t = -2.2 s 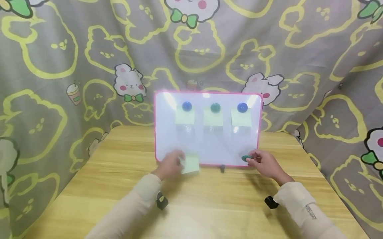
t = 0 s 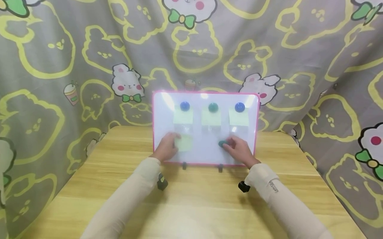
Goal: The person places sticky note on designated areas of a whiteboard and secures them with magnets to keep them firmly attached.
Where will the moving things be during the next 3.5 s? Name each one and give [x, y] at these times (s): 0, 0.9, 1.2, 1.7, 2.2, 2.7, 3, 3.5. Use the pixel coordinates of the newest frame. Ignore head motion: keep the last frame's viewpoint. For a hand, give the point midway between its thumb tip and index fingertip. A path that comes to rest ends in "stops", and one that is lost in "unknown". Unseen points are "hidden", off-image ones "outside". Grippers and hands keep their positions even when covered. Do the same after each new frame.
round green magnet: [222, 143] [205, 141] [200, 140] [191, 138] [186, 134] stops
right hand: [225, 145] [207, 142] [203, 141] [193, 141] [189, 134] [190, 133] [189, 132] [192, 135]

